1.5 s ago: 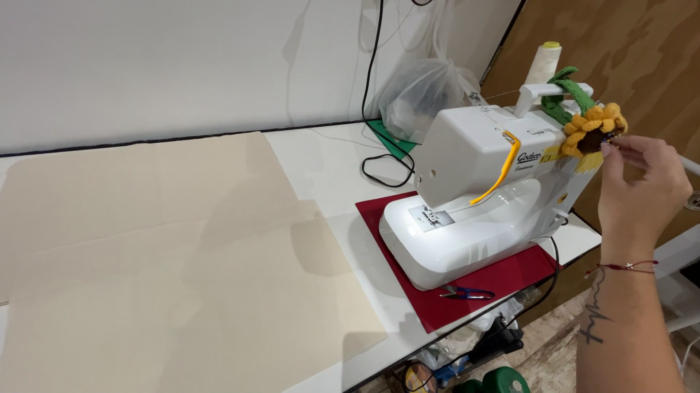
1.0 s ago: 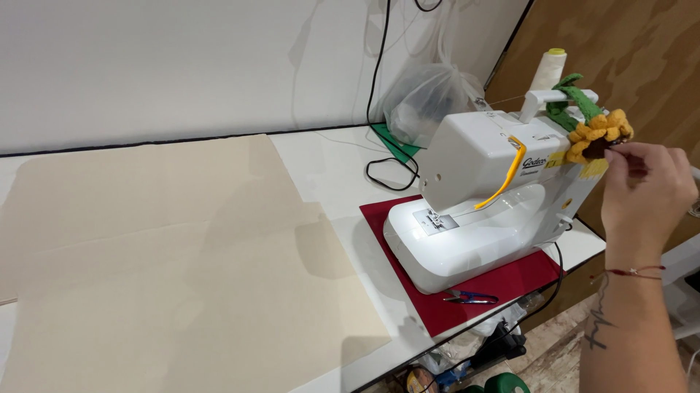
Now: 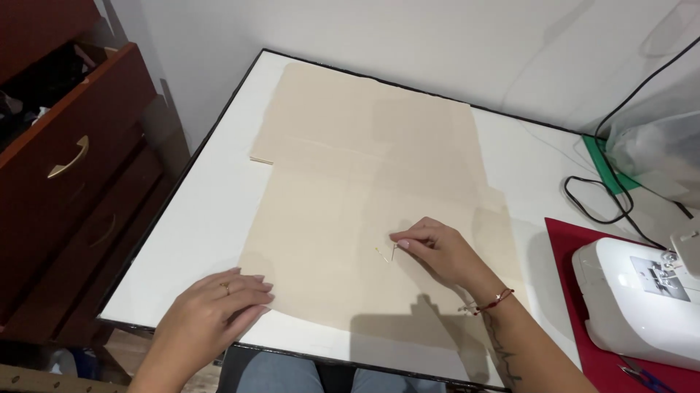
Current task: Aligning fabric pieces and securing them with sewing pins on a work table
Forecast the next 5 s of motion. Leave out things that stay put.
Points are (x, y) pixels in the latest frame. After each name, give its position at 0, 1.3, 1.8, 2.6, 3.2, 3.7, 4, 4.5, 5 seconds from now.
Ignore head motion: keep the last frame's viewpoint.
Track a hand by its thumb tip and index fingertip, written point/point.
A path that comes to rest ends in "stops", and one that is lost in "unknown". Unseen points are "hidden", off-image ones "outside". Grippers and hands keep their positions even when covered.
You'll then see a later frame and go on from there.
beige fabric sheet: (377, 249) (371, 260) (369, 259) (359, 261) (360, 259) (369, 260) (375, 253) (377, 255) (383, 254)
left hand: (265, 309)/(271, 300) (236, 311)/(232, 306) (237, 299)/(227, 302) (208, 300)/(217, 282) (249, 346)/(236, 307) (265, 357)/(246, 306) (263, 356)/(244, 305) (272, 370)/(260, 309) (291, 374)/(278, 309)
right hand: (403, 242)/(391, 236) (268, 310)/(272, 314) (261, 306)/(277, 312) (260, 310)/(280, 314) (267, 310)/(279, 314) (274, 311)/(287, 313) (279, 314)/(278, 321) (289, 310)/(293, 319) (304, 315)/(311, 323)

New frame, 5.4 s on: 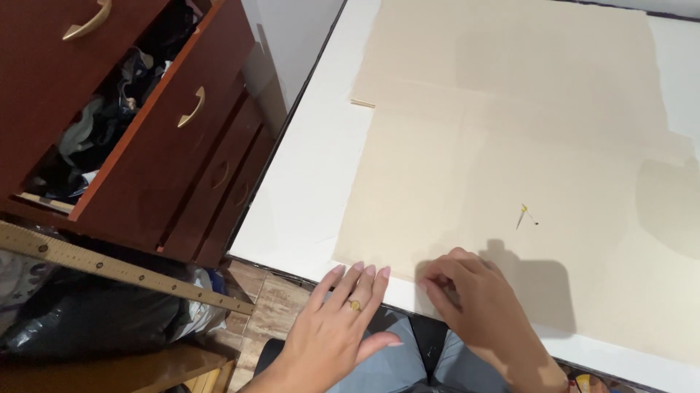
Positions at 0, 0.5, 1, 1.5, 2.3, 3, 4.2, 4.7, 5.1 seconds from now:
beige fabric sheet: (514, 218) (522, 221) (516, 219) (516, 217) (508, 217) (503, 213) (499, 206) stops
left hand: (405, 343)/(387, 272) (423, 354)/(407, 283) (440, 364)/(429, 288) (437, 361)/(423, 287) (458, 371)/(457, 299) (479, 377)/(475, 307) (525, 390)/(518, 315) (538, 381)/(539, 319) outside/(556, 326)
right hand: (428, 285)/(426, 280) (441, 291)/(447, 293) (453, 296)/(461, 298) (462, 300)/(469, 300) (475, 311)/(490, 312) (510, 321)/(519, 326) (560, 331)/(570, 335) (585, 335)/(592, 338) (593, 340)/(605, 343)

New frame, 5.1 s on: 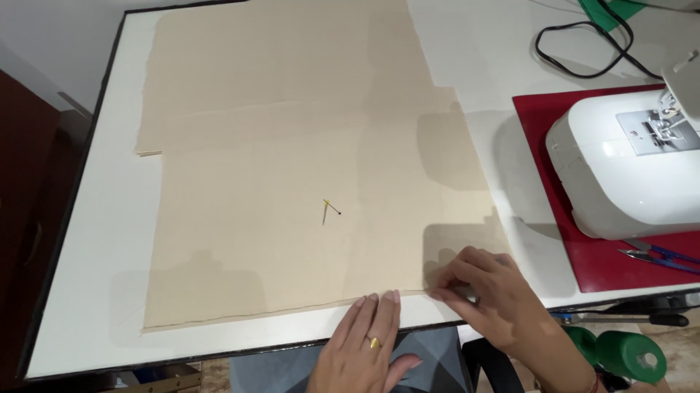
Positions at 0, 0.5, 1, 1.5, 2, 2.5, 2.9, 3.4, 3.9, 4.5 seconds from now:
left hand: (426, 356)/(397, 297) (439, 358)/(415, 298) (454, 353)/(435, 294) (475, 355)/(451, 291) (487, 355)/(466, 286) (497, 356)/(475, 285) (511, 356)/(492, 284) (520, 357)/(499, 283) (523, 353)/(503, 283) (475, 386)/(489, 331)
right hand: (434, 294)/(444, 292) (451, 295)/(459, 293) (473, 291)/(478, 286) (483, 294)/(494, 283) (491, 286)/(505, 280) (509, 285)/(514, 276) (502, 287)/(515, 280) (502, 281)/(515, 279) (520, 298)/(518, 274) (559, 287)/(541, 270)

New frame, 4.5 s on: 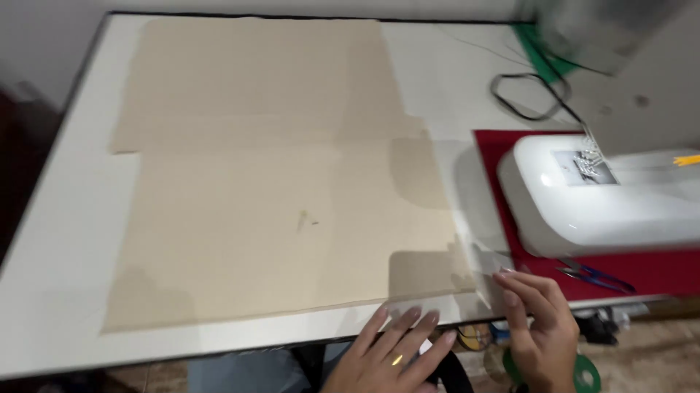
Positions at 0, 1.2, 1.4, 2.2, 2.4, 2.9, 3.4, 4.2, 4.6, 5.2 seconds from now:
beige fabric sheet: (284, 213) (286, 220) (287, 219) (291, 224) (291, 226) (285, 229) (293, 230) (302, 221) stops
black-headed sewing pin: (312, 221) (312, 221) (312, 221) (312, 221) (312, 221) (312, 221) (312, 221) (312, 221) (303, 225) (210, 283)
left hand: (433, 387)/(447, 333) (100, 343)/(99, 357) (97, 336)/(104, 348) (122, 318)/(112, 328) (125, 320)/(108, 329) (121, 368)/(126, 328) (185, 379)/(153, 320) outside/(198, 313) outside/(203, 311) outside/(196, 313)
right hand: (508, 295)/(494, 280) (160, 333)/(164, 327) (157, 333)/(170, 324) (154, 316)/(176, 322) (154, 318)/(176, 323) (152, 323)/(172, 328) (187, 321)/(209, 326) (229, 316)/(240, 316) (296, 236)/(303, 228) (220, 288)/(219, 276)

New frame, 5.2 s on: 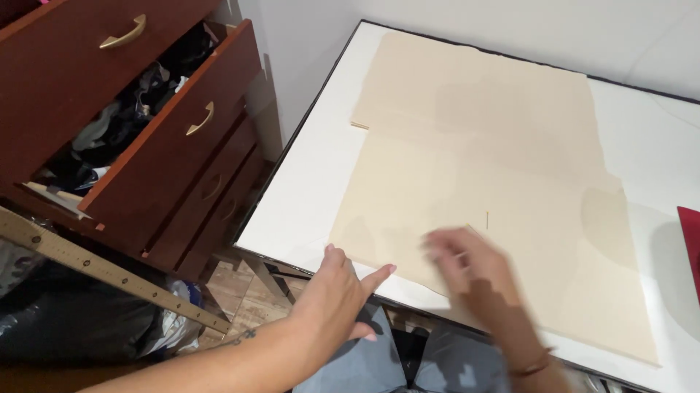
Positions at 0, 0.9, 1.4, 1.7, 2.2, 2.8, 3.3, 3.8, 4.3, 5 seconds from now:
beige fabric sheet: (487, 227) (477, 223) (474, 223) (473, 223) (476, 224) (477, 220) (482, 223) stops
black-headed sewing pin: (424, 245) (375, 266) (370, 263) (368, 262) (369, 261) (363, 261) stops
left hand: (372, 343)/(393, 264) (372, 319)/(354, 253) (370, 314)/(353, 255) (371, 314)/(351, 253) (380, 310)/(363, 259) (347, 284)/(329, 248) (407, 319)/(397, 276) (419, 342)/(411, 279) (429, 352)/(416, 282) (449, 360)/(441, 291)
right hand: (434, 251)/(429, 242) (396, 276)/(387, 267) (399, 274)/(382, 265) (387, 265)/(378, 263) (382, 265)/(377, 260) (395, 288)/(388, 258) (419, 285)/(419, 289) (425, 292)/(433, 294) (444, 300)/(450, 304) (465, 302)/(476, 311)

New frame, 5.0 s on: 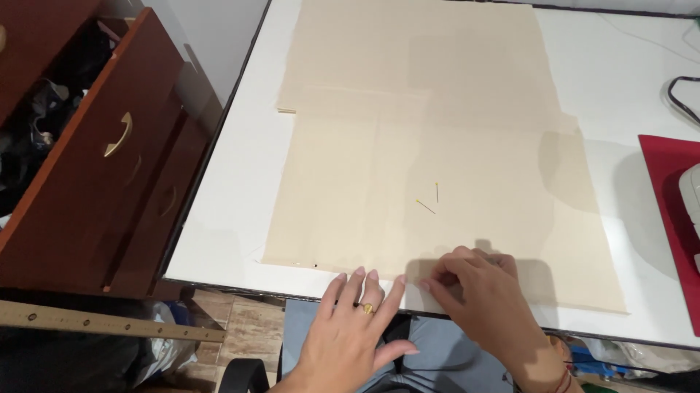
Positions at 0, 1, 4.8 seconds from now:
left hand: (418, 349)/(399, 278) (450, 348)/(433, 276) unknown
right hand: (429, 282)/(442, 288) (478, 283)/(487, 290) unknown

